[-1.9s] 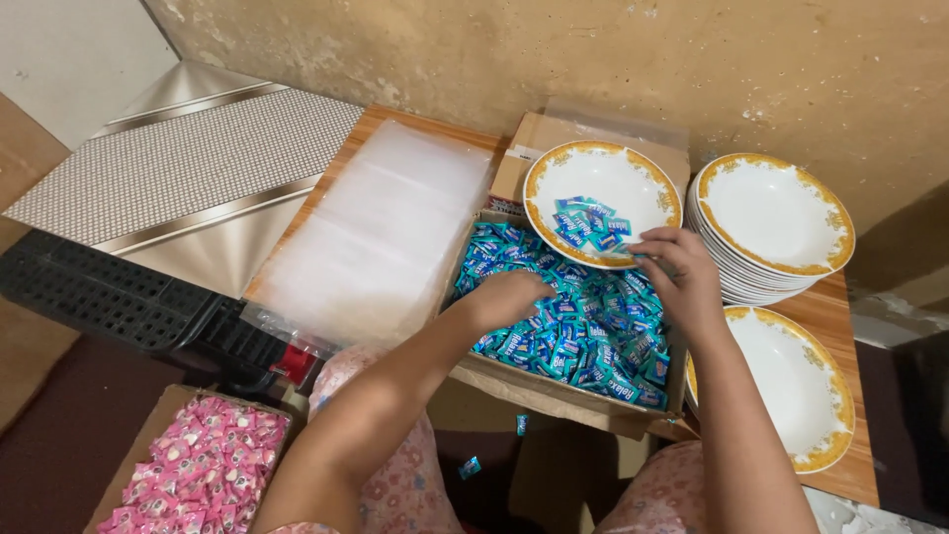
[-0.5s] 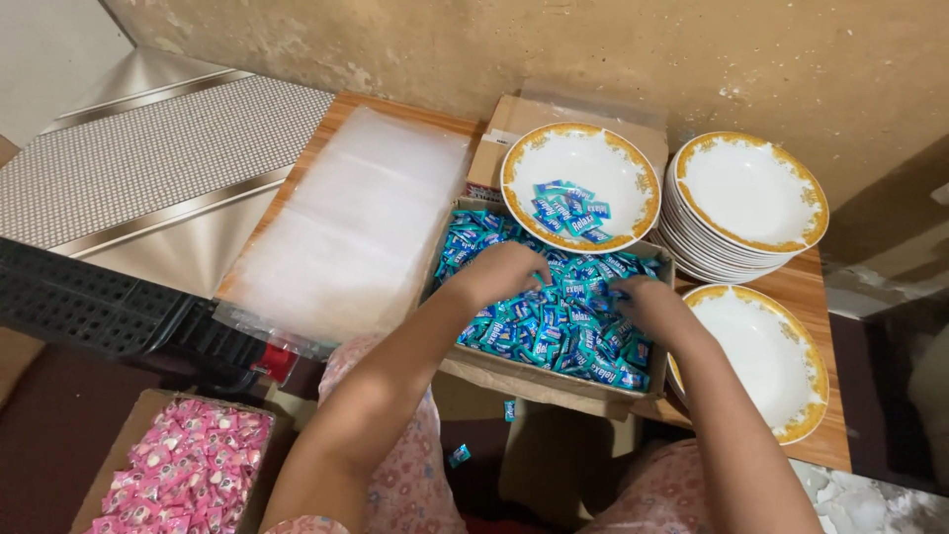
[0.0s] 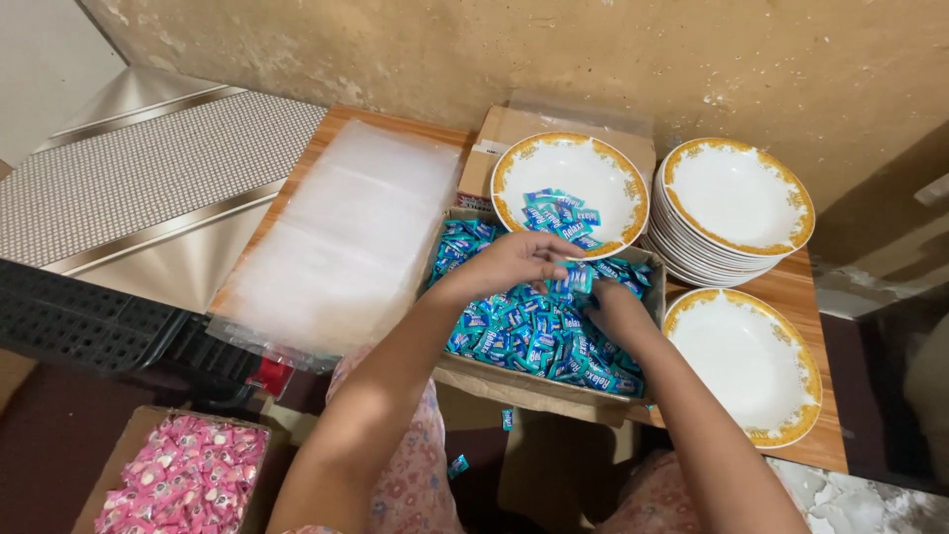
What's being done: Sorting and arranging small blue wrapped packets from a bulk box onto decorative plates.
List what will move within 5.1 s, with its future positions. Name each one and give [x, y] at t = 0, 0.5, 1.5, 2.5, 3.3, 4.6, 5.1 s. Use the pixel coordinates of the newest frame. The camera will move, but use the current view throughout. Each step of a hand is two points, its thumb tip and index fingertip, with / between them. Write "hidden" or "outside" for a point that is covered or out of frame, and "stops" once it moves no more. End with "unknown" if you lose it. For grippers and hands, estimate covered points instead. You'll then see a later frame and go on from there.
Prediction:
blue wrapped candy: [577, 277] [568, 246] [551, 236] [551, 236] hidden hidden hidden
blue wrapped candy: hidden hidden hidden hidden [515, 308] [541, 225] [543, 222]
left hand: [565, 274]/[579, 251] [563, 246]/[573, 237] [525, 328]/[541, 283] [498, 317]/[509, 305] [514, 322]/[521, 313] [531, 220]/[537, 214] [531, 212]/[546, 200]
right hand: [592, 313]/[586, 288] [594, 311]/[581, 298] [609, 299]/[598, 283] [599, 236]/[594, 228] [569, 244]/[571, 236] [562, 336]/[554, 306] [564, 327]/[555, 304]

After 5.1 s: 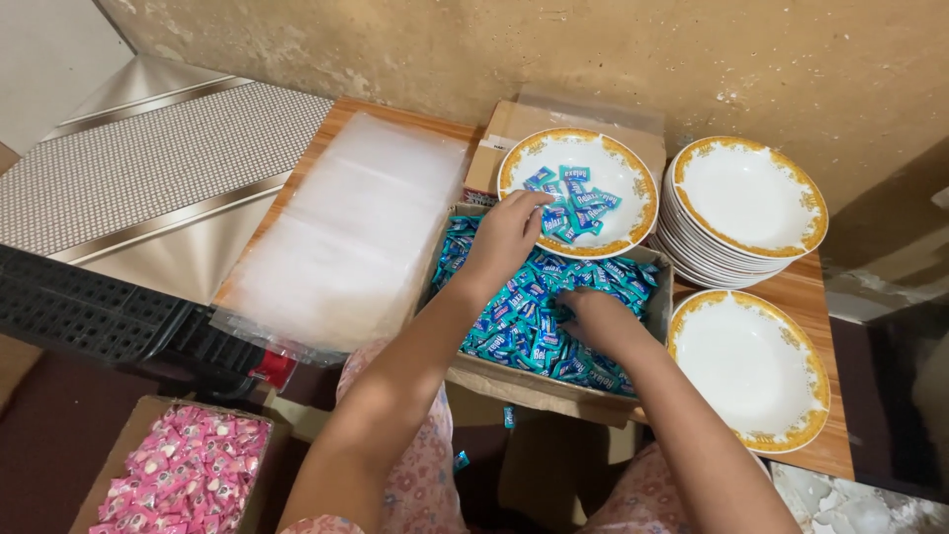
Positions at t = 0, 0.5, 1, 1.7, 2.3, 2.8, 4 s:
blue wrapped candy: hidden hidden [605, 312] [582, 236] [568, 228] [569, 219] hidden
blue wrapped candy: hidden hidden hidden hidden hidden [522, 270] [565, 219]
left hand: [538, 211]/[553, 198] [525, 311]/[537, 290] [511, 315]/[520, 300] [507, 296]/[519, 287] [508, 291]/[515, 289] [519, 261]/[525, 256] [575, 242]/[571, 240]
right hand: [569, 327]/[560, 303] [592, 319]/[575, 307] [608, 329]/[599, 316] [601, 240]/[584, 224] [557, 243]/[563, 218] [580, 242]/[583, 231] [577, 311]/[574, 296]

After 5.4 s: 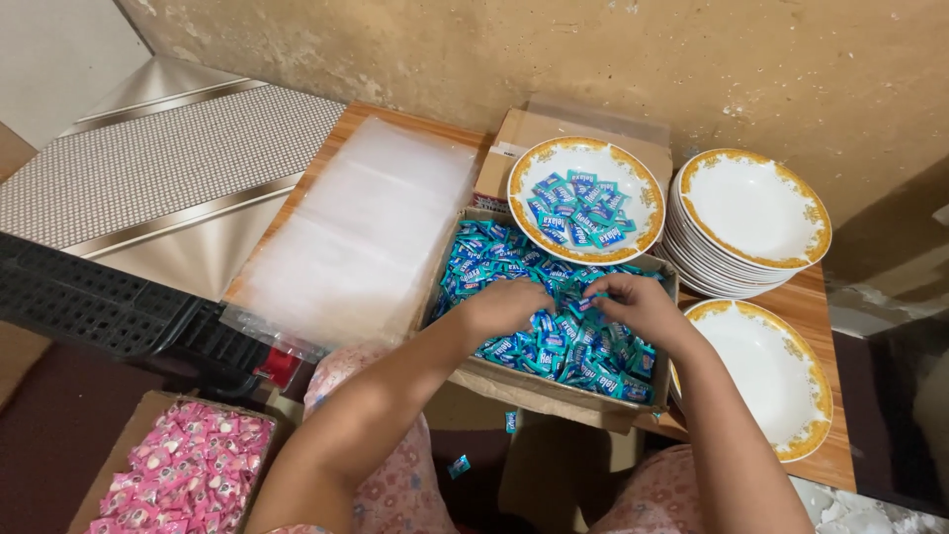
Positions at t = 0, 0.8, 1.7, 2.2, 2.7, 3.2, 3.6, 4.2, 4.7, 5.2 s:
blue wrapped candy: [589, 301] [598, 237] [610, 218] [610, 218] [610, 218] [610, 218] [610, 218] [610, 218] [610, 218] hidden
blue wrapped candy: hidden hidden [541, 234] [561, 219] hidden hidden hidden hidden hidden hidden
blue wrapped candy: hidden hidden hidden hidden hidden hidden hidden [594, 276] [602, 240] [584, 244]
left hand: [529, 327]/[549, 309] [513, 316]/[524, 303] [552, 247]/[554, 223] [559, 228]/[572, 209] [588, 259]/[581, 245] [590, 252]/[577, 227] [557, 301]/[560, 292] [516, 324]/[529, 312] [525, 319]/[533, 318] [529, 324]/[545, 308]
right hand: [601, 304]/[588, 295] [593, 254]/[591, 245] [571, 298]/[570, 292] [559, 345]/[557, 310] [559, 350]/[558, 306] [567, 342]/[558, 314] [566, 343]/[558, 324] [590, 293]/[580, 273] [608, 242]/[600, 241] [585, 262]/[584, 243]

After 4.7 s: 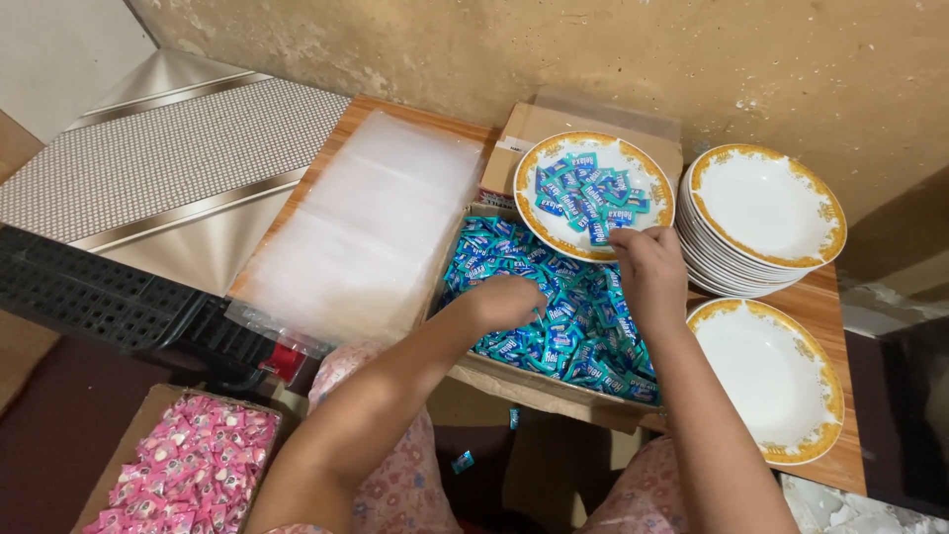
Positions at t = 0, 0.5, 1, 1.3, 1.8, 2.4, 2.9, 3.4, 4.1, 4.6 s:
blue wrapped candy: [612, 237] [594, 241] [595, 239] [595, 239] [595, 239] [595, 239] hidden hidden hidden hidden
blue wrapped candy: hidden hidden hidden [559, 304] [555, 237] [561, 227] hidden hidden hidden hidden
blue wrapped candy: hidden hidden hidden hidden hidden hidden hidden [599, 325] [630, 242] [623, 235]
left hand: [532, 316]/[541, 315] [536, 320]/[552, 304] [536, 314]/[543, 312] [545, 327]/[557, 305] [551, 236]/[563, 228] [559, 230]/[563, 222] [566, 233]/[583, 228] [517, 350]/[536, 335] [547, 301]/[559, 304] [561, 302]/[564, 299]
right hand: [619, 239]/[610, 238] [594, 260]/[594, 240] [585, 293]/[582, 291] [580, 328]/[574, 294] [575, 325]/[574, 308] [584, 367]/[583, 338] [600, 378]/[585, 344] [605, 337]/[590, 322] [640, 250]/[638, 234] [642, 241]/[632, 226]

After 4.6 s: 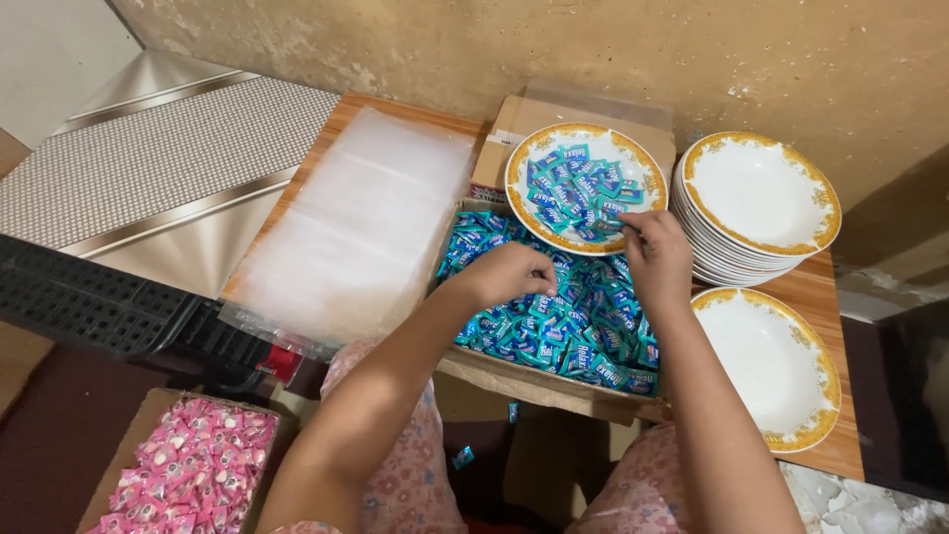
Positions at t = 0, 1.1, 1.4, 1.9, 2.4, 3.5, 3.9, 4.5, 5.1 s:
blue wrapped candy: [540, 277] [550, 221] [557, 229] [564, 232] hidden hidden hidden hidden hidden
blue wrapped candy: hidden hidden hidden hidden hidden [624, 244] [606, 233] [593, 229] hidden
blue wrapped candy: hidden hidden hidden hidden hidden hidden [527, 288] [535, 236] [565, 229]
left hand: [550, 294]/[553, 291] [541, 220]/[553, 216] [553, 227]/[560, 228] [574, 236]/[564, 222] [538, 352]/[555, 313] [517, 297]/[528, 291] [524, 297]/[535, 289] [539, 231]/[541, 211] [556, 219]/[568, 217]
right hand: [629, 231]/[619, 216] [604, 249]/[607, 236] [601, 256]/[602, 243] [590, 295]/[585, 286] [569, 360]/[570, 334] [628, 239]/[625, 231] [616, 234]/[608, 233] [602, 240]/[609, 235] [598, 249]/[600, 242]

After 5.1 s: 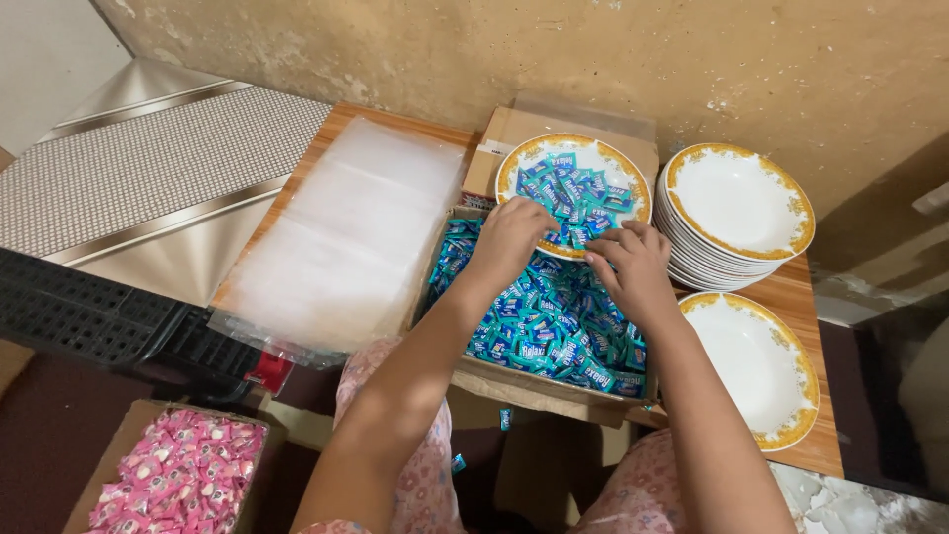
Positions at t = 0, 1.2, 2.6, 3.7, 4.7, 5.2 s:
blue wrapped candy: hidden hidden [613, 245] [583, 234] hidden hidden
blue wrapped candy: hidden hidden [527, 277] [559, 228] hidden hidden
left hand: [546, 225]/[558, 223] [514, 346]/[532, 329] [520, 289]/[536, 273] [543, 230]/[560, 225] [580, 230]/[574, 213] [547, 289]/[548, 275]
right hand: [587, 254]/[588, 247] [559, 357]/[551, 338] [632, 246]/[627, 229] [576, 261]/[579, 242] [583, 233]/[582, 214] [573, 280]/[574, 271]

